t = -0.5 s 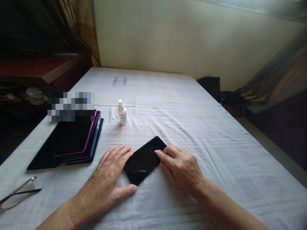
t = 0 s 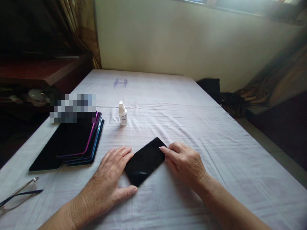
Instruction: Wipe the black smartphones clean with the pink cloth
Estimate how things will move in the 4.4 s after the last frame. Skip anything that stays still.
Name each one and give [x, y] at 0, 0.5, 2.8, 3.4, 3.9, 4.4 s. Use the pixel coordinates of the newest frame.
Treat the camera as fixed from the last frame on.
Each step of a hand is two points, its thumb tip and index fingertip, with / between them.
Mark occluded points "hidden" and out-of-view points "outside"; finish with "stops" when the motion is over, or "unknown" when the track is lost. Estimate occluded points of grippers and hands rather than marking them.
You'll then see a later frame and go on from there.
purple-gray smartphone with white sticker: [82, 105] [82, 105] [80, 105] [20, 114] [58, 121] [80, 129]
left hand: [130, 183]/[135, 155] [129, 182]/[135, 154] [82, 105]/[78, 102] outside/[51, 109] [56, 130]/[63, 119] [91, 133]/[79, 120]

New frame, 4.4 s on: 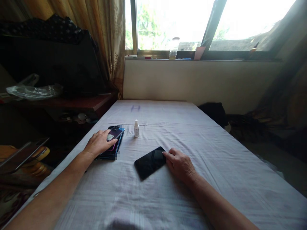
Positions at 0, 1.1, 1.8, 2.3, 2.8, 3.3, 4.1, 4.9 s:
left hand: [116, 139]/[110, 131] [143, 178]/[146, 153] [141, 171]/[147, 155] [139, 170]/[146, 152] [141, 172]/[145, 153] stops

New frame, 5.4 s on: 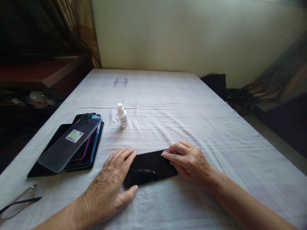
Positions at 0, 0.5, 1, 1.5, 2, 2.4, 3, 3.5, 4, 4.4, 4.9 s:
black smartphone: [150, 168] [149, 168] [149, 168] [149, 168] [149, 168] [150, 167] [150, 167] [154, 179] stops
small pink cloth: [166, 153] [162, 158] [161, 154] [161, 150] [159, 151] [172, 163] [187, 152] [167, 155] [164, 158] [163, 162] [165, 158]
left hand: [130, 181]/[138, 154] [131, 181]/[139, 156] [131, 182]/[139, 156] [131, 181]/[139, 156] [131, 181]/[139, 156] [132, 180]/[138, 155] [139, 185]/[138, 161] [143, 201]/[147, 178] stops
right hand: [171, 158]/[161, 158] [169, 160]/[160, 160] [167, 158]/[158, 158] [167, 155]/[157, 154] [165, 153]/[155, 154] [183, 165]/[170, 163] [188, 157]/[181, 150] [170, 159]/[163, 156] [168, 163]/[158, 159] [170, 165]/[159, 162] [171, 161]/[160, 159]

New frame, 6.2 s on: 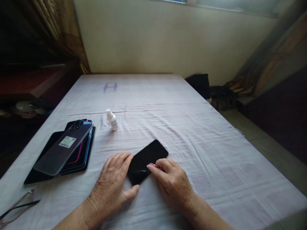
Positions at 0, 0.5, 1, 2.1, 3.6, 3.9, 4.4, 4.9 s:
small pink cloth: [152, 165] [151, 166] [155, 159] [150, 147] [157, 140] [161, 139] [156, 147] [150, 149]
left hand: [131, 180]/[135, 157] [132, 177]/[133, 154] [132, 177]/[133, 155] [123, 176]/[132, 152] [129, 177]/[133, 151] [133, 168]/[134, 148] [152, 145]/[151, 148] [131, 173]/[129, 152]
right hand: [159, 168]/[150, 164] [157, 170]/[149, 166] [159, 163]/[151, 159] [155, 149]/[147, 149] [161, 141]/[154, 138] [160, 140]/[161, 139] [156, 148]/[158, 148] [157, 150]/[149, 150]

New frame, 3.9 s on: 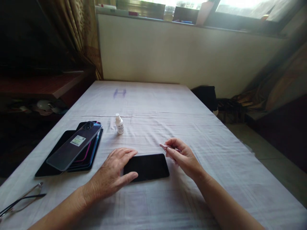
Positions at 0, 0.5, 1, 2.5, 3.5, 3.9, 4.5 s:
small pink cloth: [165, 147] [160, 154] [153, 156] [151, 157] [152, 166] [148, 160] [147, 158]
left hand: [136, 172]/[138, 153] [156, 152]/[154, 154] [133, 177]/[133, 156] [130, 178]/[131, 157] stops
right hand: [164, 147]/[165, 147] [160, 155]/[161, 155] [160, 157]/[152, 156] [154, 162]/[148, 158] [154, 169]/[148, 166] [151, 164]/[145, 161] [149, 163]/[144, 160]

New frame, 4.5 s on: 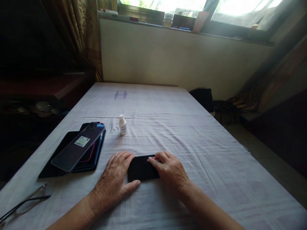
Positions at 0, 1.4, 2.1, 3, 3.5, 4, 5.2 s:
black smartphone: [146, 168] [146, 167] [149, 168] [150, 169] [151, 171] stops
small pink cloth: [151, 158] [158, 162] [152, 173] [158, 166] [155, 168] [155, 169] [151, 169]
left hand: [133, 178]/[135, 157] [136, 178]/[133, 158] [132, 187]/[134, 163] [139, 189]/[138, 166] [139, 191]/[139, 170] stops
right hand: [153, 163]/[148, 160] [165, 163]/[156, 158] [158, 178]/[150, 171] [163, 172]/[155, 166] [160, 172]/[153, 167] [160, 173]/[153, 168] [155, 171]/[150, 167]

